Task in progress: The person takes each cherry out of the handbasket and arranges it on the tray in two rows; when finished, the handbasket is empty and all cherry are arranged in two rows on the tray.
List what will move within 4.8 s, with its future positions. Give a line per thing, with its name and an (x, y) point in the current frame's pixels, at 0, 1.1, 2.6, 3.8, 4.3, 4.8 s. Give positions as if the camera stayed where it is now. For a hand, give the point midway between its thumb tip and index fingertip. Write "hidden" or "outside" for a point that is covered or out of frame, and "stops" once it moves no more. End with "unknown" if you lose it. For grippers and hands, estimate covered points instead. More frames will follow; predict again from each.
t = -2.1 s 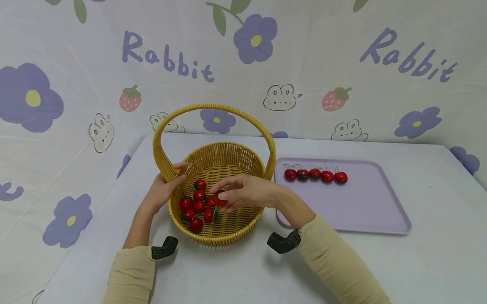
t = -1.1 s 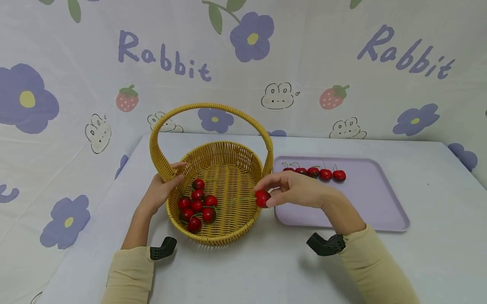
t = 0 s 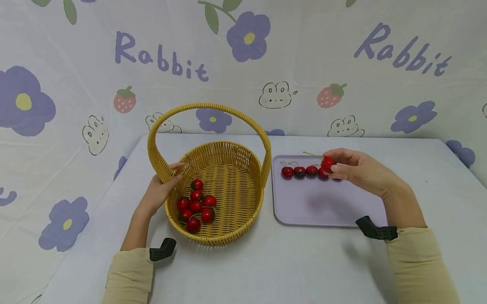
red cherry: (328, 165) (348, 163) (349, 175) stops
right hand: (323, 162) (343, 160) (344, 168) (345, 151) (325, 156) (302, 168)

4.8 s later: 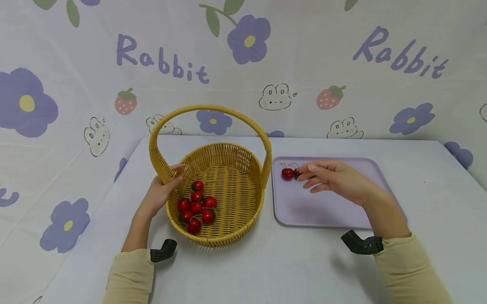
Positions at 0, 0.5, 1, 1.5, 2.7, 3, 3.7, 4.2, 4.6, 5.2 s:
red cherry: (211, 202) (211, 202) (211, 202) (211, 202) (209, 203) (208, 203) (209, 196) (212, 189) (215, 186) (227, 188)
right hand: (302, 169) (276, 187) (252, 190) (227, 188) (212, 195) (211, 198) (214, 195) (215, 188) (218, 185) (230, 186)

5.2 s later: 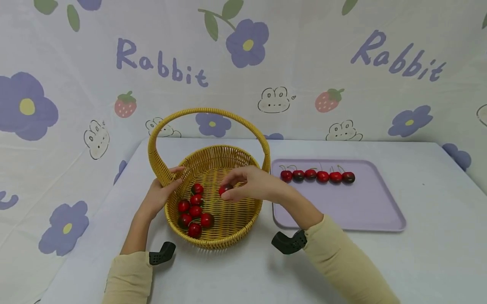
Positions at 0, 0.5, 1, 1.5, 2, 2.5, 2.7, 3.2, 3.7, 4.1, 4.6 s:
red cherry: (226, 191) (244, 193) (275, 186) (317, 158) (342, 152) (356, 158) (361, 162) (365, 171) (362, 177) stops
right hand: (229, 189) (245, 189) (276, 182) (316, 156) (337, 149) (351, 155) (354, 159) (355, 168) stops

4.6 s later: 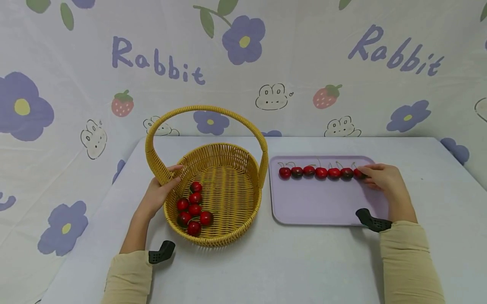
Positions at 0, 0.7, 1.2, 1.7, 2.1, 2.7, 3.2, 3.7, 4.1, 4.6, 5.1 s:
right hand: (353, 167) (355, 167) (359, 166) (363, 145) (355, 135) (336, 135) (305, 146) (273, 162) (247, 174) (227, 184) (215, 198)

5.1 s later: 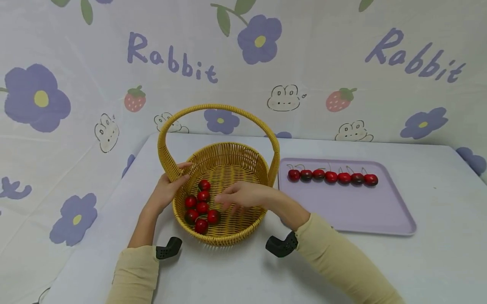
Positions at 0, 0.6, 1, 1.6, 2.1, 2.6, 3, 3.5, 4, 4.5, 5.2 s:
red cherry: (214, 217) (213, 218) (214, 219) (220, 201) (230, 192) (243, 187) (257, 184) (286, 184) (302, 187) (298, 194) (297, 197)
right hand: (223, 197) (220, 210) (220, 214) (223, 198) (232, 188) (243, 182) (257, 180) (286, 180) (301, 183) (298, 189) (296, 192)

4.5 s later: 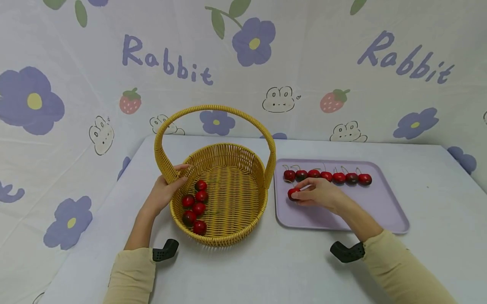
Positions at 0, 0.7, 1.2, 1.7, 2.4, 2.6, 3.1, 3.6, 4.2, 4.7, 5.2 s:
right hand: (293, 189) (291, 192) (292, 191) (293, 189) (291, 190) (292, 188) (300, 177) (293, 183) (262, 188) (240, 184) (219, 197)

